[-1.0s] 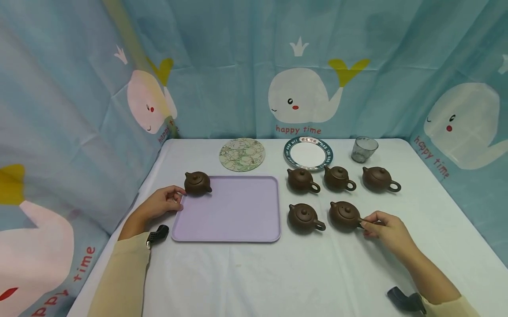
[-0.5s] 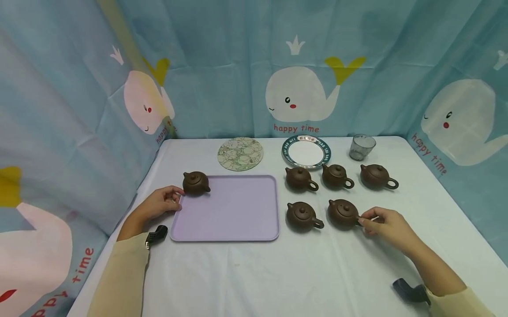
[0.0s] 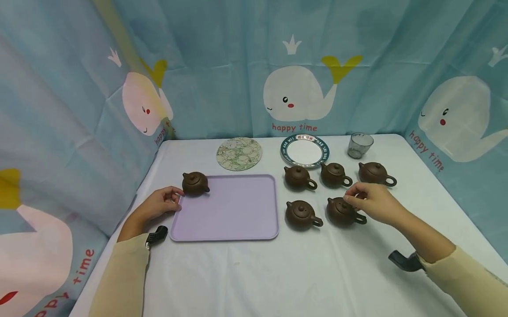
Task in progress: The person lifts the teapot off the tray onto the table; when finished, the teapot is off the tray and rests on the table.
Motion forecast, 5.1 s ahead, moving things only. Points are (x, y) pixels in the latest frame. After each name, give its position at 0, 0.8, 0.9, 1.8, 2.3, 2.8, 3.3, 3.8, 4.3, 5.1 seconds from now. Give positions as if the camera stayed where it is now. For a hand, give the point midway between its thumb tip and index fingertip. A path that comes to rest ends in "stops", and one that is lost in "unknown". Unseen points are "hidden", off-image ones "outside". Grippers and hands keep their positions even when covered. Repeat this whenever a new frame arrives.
brown clay teapot: (194, 184) (194, 184) (194, 184) (194, 184) (193, 185) (199, 184) (203, 184) (225, 182) (254, 174) (297, 175)
right hand: (341, 200) (249, 197) (239, 195) (197, 188) (198, 187) (204, 185) (210, 185) (234, 183) (264, 177) (310, 177)

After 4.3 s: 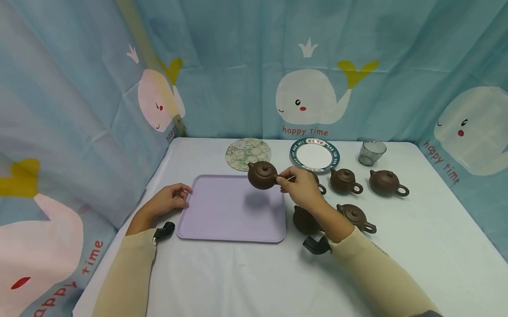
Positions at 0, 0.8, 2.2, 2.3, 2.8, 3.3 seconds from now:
brown clay teapot: (263, 175) (306, 178) (390, 207) (392, 210) (394, 218) (395, 220)
right hand: (273, 179) (319, 181) (407, 216) (410, 219) (413, 226) (413, 229)

